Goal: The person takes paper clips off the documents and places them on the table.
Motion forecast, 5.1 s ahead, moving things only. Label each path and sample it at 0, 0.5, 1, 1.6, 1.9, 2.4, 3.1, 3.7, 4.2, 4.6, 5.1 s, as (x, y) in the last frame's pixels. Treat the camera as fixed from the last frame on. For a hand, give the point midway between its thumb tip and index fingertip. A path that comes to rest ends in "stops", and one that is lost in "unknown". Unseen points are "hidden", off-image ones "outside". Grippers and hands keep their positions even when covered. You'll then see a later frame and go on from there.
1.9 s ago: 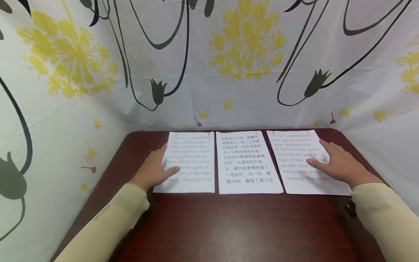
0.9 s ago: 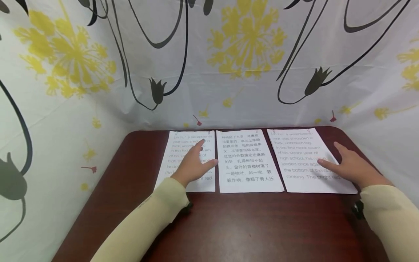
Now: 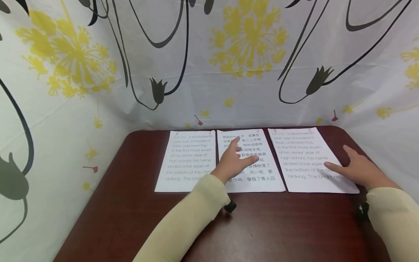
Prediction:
pink paper clip: (310, 130) (310, 130) (310, 130) (310, 130) (309, 131) (309, 131) (308, 128) (308, 126) (307, 119) (307, 115) (306, 111)
left hand: (252, 146) (270, 148) (285, 152) (292, 154) (290, 155) (291, 157) (293, 157) (291, 158) (288, 156) (286, 153) (281, 150)
right hand: (342, 155) (343, 156) (345, 157) (343, 158) (343, 158) (342, 158) (341, 155) (343, 155) (340, 149) stops

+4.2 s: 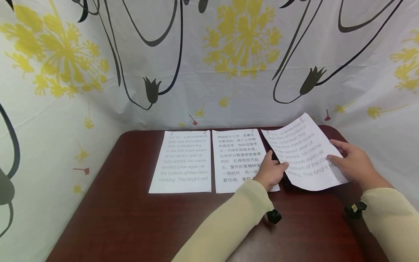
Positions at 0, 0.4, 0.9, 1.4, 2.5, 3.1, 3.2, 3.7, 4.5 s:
clipped English text document: (304, 154) (303, 151) (300, 152) (290, 148) (262, 143) (251, 142) (251, 143) (246, 151) (237, 159)
pink paper clip: (301, 119) (301, 115) (300, 111) (297, 102) (273, 96) (268, 92) (269, 94) (270, 101) (264, 113)
red paper clip: (267, 132) (268, 133) (266, 129) (254, 117) (228, 103) (219, 98) (220, 99) (216, 103) (208, 113)
left hand: (283, 155) (280, 153) (276, 149) (261, 138) (231, 122) (220, 120) (220, 121) (215, 127) (208, 136)
right hand: (333, 148) (333, 146) (332, 146) (327, 145) (298, 148) (288, 143) (286, 141) (284, 129) (274, 112)

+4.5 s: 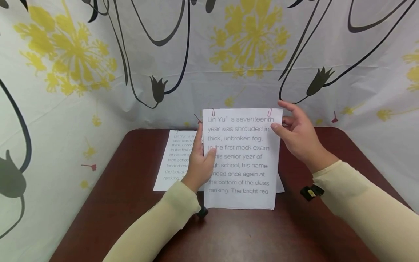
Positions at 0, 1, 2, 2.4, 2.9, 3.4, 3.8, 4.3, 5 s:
pink paper clip: (269, 113) (267, 114) (266, 115) (266, 114) (266, 114) (266, 114) (266, 113) (268, 110) (273, 103)
right hand: (279, 113) (268, 115) (267, 114) (268, 113) (268, 114) (267, 114) (267, 113) (270, 109) (275, 104)

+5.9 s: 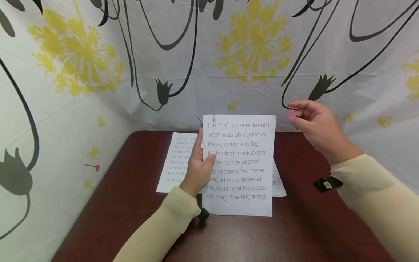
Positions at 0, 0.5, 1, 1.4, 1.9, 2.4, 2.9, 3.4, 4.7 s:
pink paper clip: (291, 112) (297, 122) (294, 139) (289, 156) (287, 175) (285, 186) (284, 198) (284, 203) (283, 209)
right hand: (292, 113) (298, 123) (298, 143) (293, 159) (290, 177) (288, 188) (286, 200) (287, 204) (282, 187)

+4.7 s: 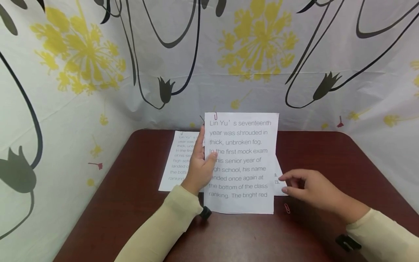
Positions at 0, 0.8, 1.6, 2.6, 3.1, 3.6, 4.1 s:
red paper clip: (215, 115) (215, 116) (218, 117) (217, 116) (218, 115) (219, 113) (221, 104)
right hand: (285, 187) (254, 143) (230, 121) (220, 117) (220, 117) (221, 113) (224, 105)

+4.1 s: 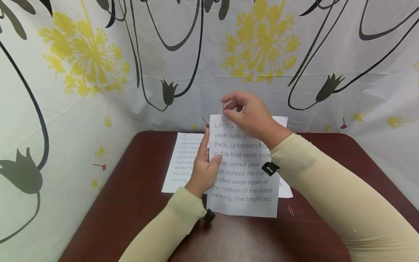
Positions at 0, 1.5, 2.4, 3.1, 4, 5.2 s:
red paper clip: (224, 106) (265, 130) (292, 158) (299, 182) (296, 204) (298, 210)
right hand: (227, 107) (268, 132) (296, 160) (302, 183) (298, 205) (295, 194)

